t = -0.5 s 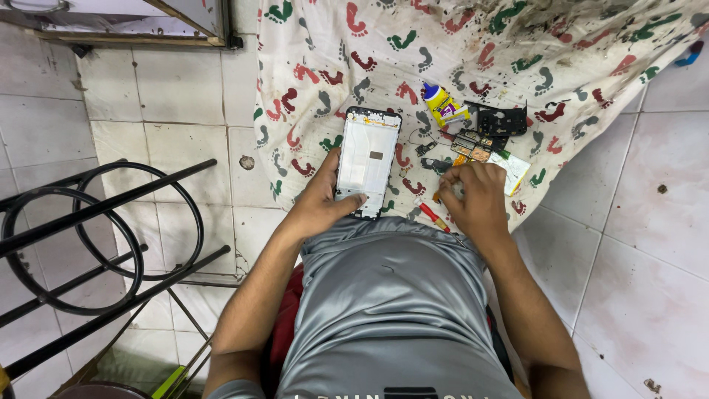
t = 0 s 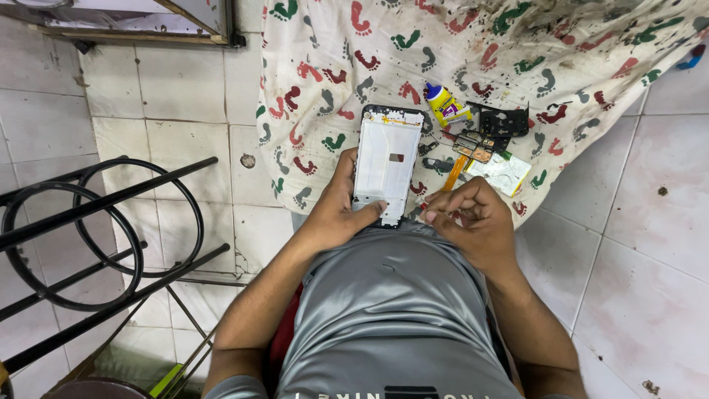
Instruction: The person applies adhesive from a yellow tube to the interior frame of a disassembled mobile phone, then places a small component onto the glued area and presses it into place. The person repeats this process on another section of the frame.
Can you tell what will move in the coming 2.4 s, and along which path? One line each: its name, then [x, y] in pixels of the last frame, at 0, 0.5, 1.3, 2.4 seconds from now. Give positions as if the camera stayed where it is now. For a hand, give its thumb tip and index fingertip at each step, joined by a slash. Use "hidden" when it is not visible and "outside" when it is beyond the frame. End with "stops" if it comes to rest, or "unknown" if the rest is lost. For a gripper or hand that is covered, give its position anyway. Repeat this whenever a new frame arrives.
disassembled phone frame: [387, 164] [398, 178] [403, 185] [403, 178]
left hand: [382, 203]/[375, 145] [399, 227]/[405, 209] [405, 229]/[408, 212] [406, 226]/[405, 208]
right hand: [435, 216]/[452, 208] [421, 231]/[442, 212] [435, 218]/[453, 208] [431, 224]/[457, 210]

